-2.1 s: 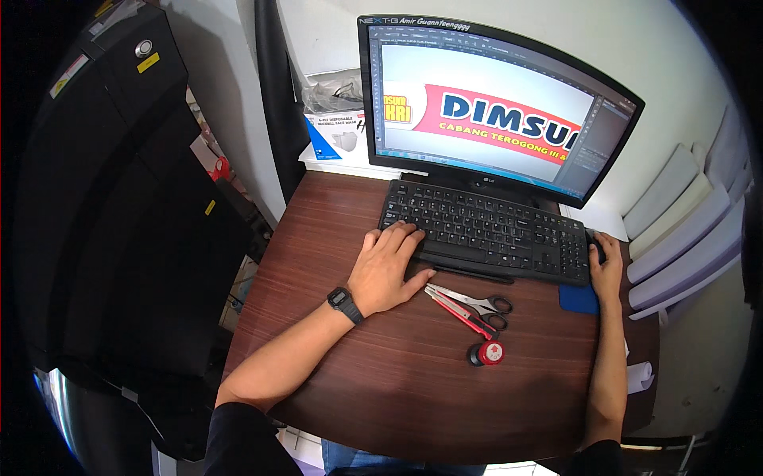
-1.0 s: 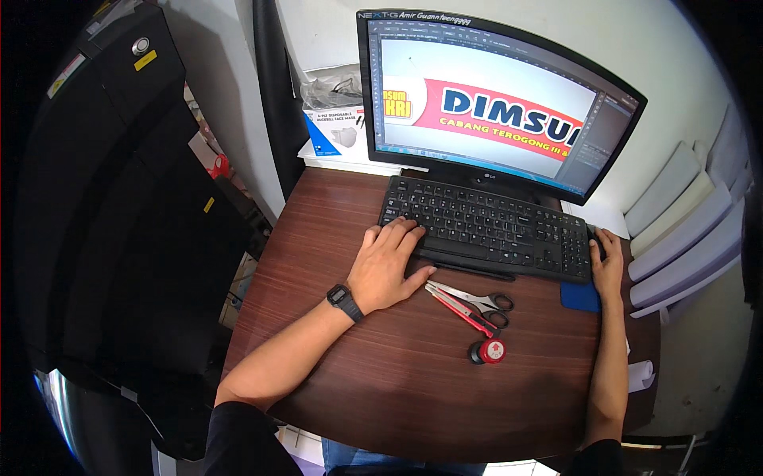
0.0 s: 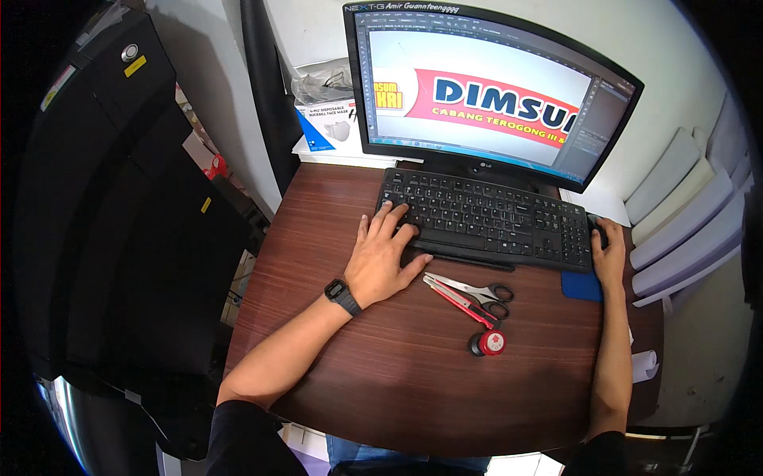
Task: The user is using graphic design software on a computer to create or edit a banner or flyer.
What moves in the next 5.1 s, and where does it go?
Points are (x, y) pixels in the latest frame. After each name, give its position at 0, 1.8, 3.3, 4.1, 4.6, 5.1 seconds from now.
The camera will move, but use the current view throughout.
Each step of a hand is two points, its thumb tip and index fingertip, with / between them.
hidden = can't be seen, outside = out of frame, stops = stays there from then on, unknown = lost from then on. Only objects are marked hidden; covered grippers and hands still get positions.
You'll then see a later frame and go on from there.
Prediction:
right hand: (596, 231)/(599, 218) (596, 232)/(598, 220) (594, 229)/(598, 217) (594, 229)/(597, 218) (584, 229)/(583, 219) (587, 232)/(585, 224)

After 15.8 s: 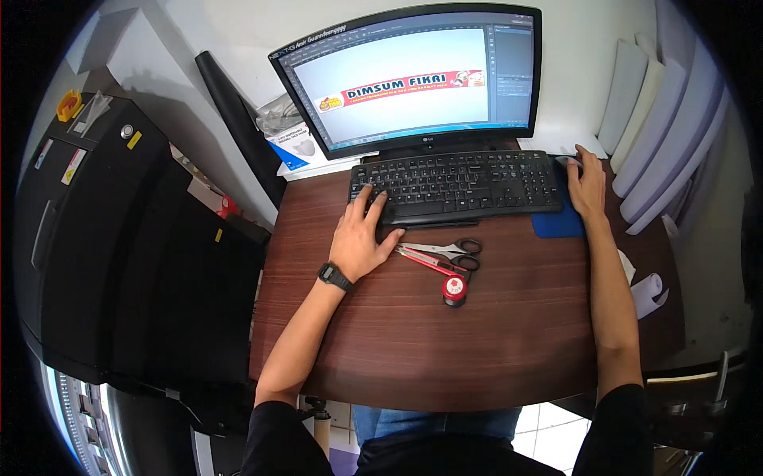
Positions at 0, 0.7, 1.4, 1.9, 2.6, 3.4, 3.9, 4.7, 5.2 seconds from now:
left hand: (396, 231)/(382, 193) (419, 227)/(414, 188) (390, 217)/(376, 193) (401, 222)/(386, 194) (402, 222)/(387, 194) (393, 216)/(378, 195) (358, 200)/(354, 191) (352, 204)/(353, 205) (364, 203)/(358, 209)
right hand: (571, 160)/(577, 146) (568, 158)/(575, 145) (563, 173)/(564, 160) (571, 171)/(571, 158) (571, 171)/(572, 159) unknown

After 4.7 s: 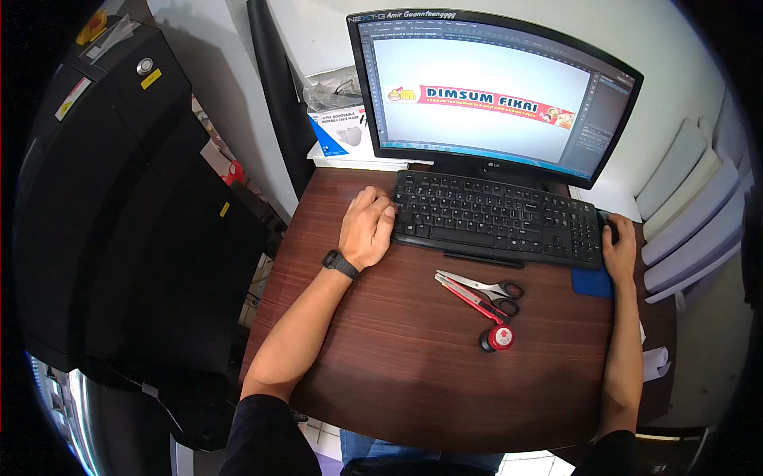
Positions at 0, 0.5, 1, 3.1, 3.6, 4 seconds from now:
left hand: (392, 212)/(391, 212) (406, 214)/(396, 218) (411, 216)/(396, 221) unknown

